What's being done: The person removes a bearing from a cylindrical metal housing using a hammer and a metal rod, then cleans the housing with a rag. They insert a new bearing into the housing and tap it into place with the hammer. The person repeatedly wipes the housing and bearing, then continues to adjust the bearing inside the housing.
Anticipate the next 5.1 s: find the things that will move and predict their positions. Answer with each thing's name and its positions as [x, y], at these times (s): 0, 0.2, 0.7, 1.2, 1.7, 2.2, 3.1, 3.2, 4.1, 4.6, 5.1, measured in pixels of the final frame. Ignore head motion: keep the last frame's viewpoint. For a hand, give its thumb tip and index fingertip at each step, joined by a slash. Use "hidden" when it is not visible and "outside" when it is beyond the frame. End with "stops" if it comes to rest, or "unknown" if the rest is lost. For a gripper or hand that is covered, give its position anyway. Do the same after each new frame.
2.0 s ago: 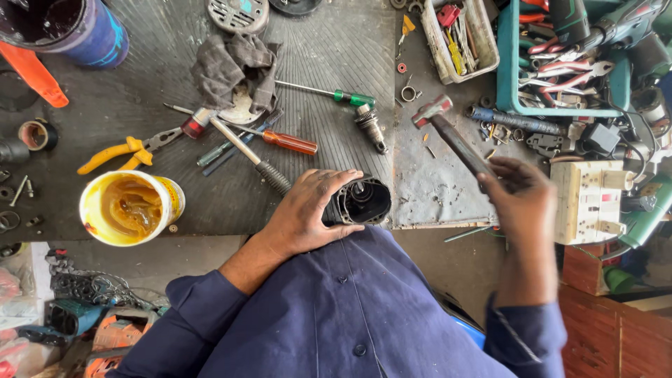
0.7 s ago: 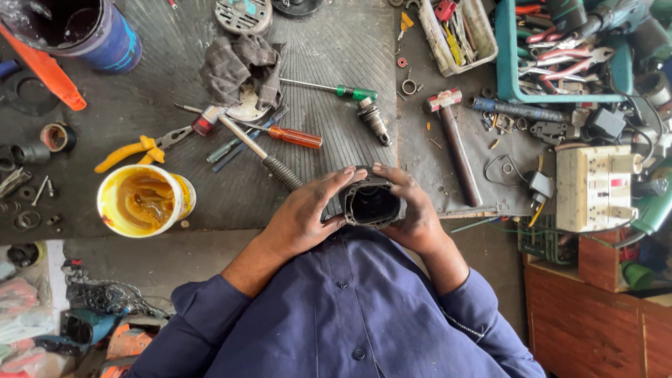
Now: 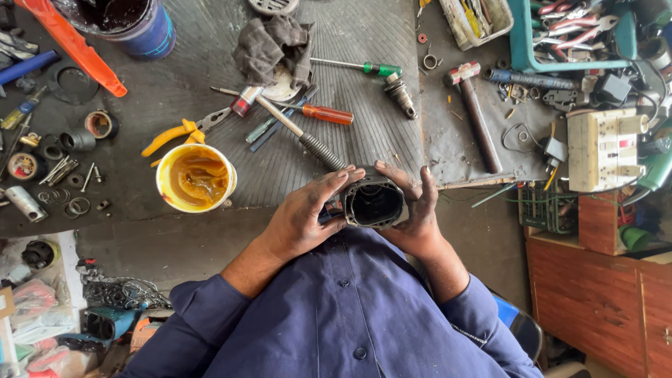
dark grey cylindrical metal housing: [374, 202] [370, 209] [405, 159] [461, 138] [452, 144] [454, 144] [463, 144] [464, 145] [484, 150] stops
red-tipped mallet with steel shaft and ribbed grip: [289, 124] [289, 124] [289, 124] [289, 124] [301, 120] [400, 130] [483, 143] [484, 149] [485, 154] [492, 159] [478, 144]
left hand: [353, 221]/[346, 173] [350, 228]/[343, 182] [325, 166]/[340, 133] [286, 140]/[266, 118] [312, 126]/[282, 112] [366, 142]/[367, 125] [485, 150]/[495, 132] [482, 156]/[489, 140] [480, 150]/[500, 130] [484, 161]/[504, 141] [475, 156]/[493, 135]
right hand: [361, 222]/[425, 169] [360, 227]/[417, 177] [396, 179]/[427, 135] [444, 157]/[489, 121] [439, 165]/[470, 122] [446, 168]/[467, 118] [450, 166]/[468, 118] [450, 167]/[468, 118] [458, 174]/[465, 127] [473, 159]/[465, 132] [461, 136]/[480, 124]

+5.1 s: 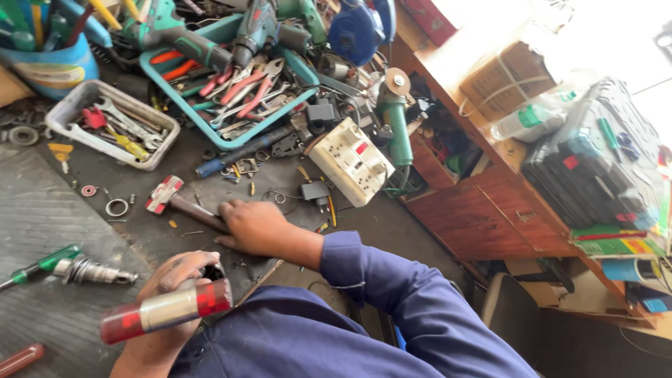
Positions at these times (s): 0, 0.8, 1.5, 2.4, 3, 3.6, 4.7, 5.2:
small sledgehammer with red steel head and dark handle: [202, 214] [304, 234] [328, 238] [266, 230] [374, 196] [265, 201] [215, 232] [215, 232]
dark grey cylindrical metal housing: [213, 275] [209, 293] [210, 299] [217, 295] [217, 291] [216, 297] [206, 279] [202, 285]
red-tipped mallet with steel shaft and ribbed grip: [171, 305] [205, 271] [199, 279] [197, 267] [222, 267] [228, 277] outside outside
left hand: [215, 279]/[200, 264] [205, 276]/[207, 261] [212, 276]/[209, 262] [218, 277]/[222, 251] [214, 276]/[218, 257] [212, 278]/[217, 256] outside outside
right hand: [216, 243]/[230, 215] [326, 225]/[328, 196] [307, 225]/[307, 178] [308, 215]/[290, 176] [310, 218]/[296, 167] [289, 207]/[285, 182] [215, 310]/[192, 248] [209, 320]/[184, 258]

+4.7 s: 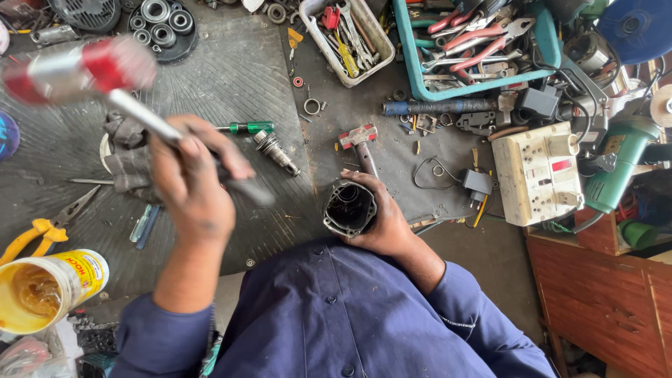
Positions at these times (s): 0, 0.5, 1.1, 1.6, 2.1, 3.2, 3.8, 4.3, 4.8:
dark grey cylindrical metal housing: [350, 208] [353, 215] [370, 244] [368, 248] [359, 267] outside outside outside outside
red-tipped mallet with steel shaft and ribbed grip: [158, 126] [146, 149] [140, 159] stops
left hand: [196, 145]/[209, 143] [153, 164]/[141, 145] [206, 160]/[200, 137] [330, 244]/[332, 200] [335, 246]/[338, 206] [218, 363]/[246, 333] outside outside outside/[145, 365]
right hand: [342, 236]/[354, 176] [341, 245]/[354, 185] [360, 278]/[379, 207] [356, 282]/[376, 208] [351, 302]/[366, 231] outside/[278, 360] outside/[300, 325] outside/[286, 341] outside/[277, 332]

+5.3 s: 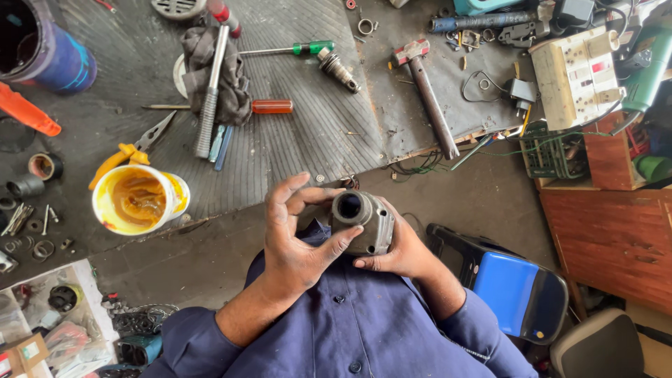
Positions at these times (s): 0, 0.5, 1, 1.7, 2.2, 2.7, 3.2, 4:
dark grey cylindrical metal housing: [361, 222] [387, 150] [452, 133] [431, 132] [445, 136] [446, 136] [447, 132] [483, 74]
steel spindle shaft with gear: [339, 70] [339, 70] [347, 78] [453, 85] hidden hidden hidden [417, 107]
left hand: [357, 232]/[304, 173] [351, 144]/[335, 113] [338, 74]/[346, 63] [446, 97]/[443, 58] [445, 128]/[446, 115] [453, 129]/[456, 120] [461, 109]/[463, 109] [431, 119]/[418, 86]
right hand: [361, 268]/[363, 201] [425, 202]/[425, 132] [449, 170]/[457, 97] [424, 162]/[430, 96] [424, 170]/[431, 100] [421, 167]/[438, 101] [416, 163]/[442, 96] [534, 72]/[506, 52]

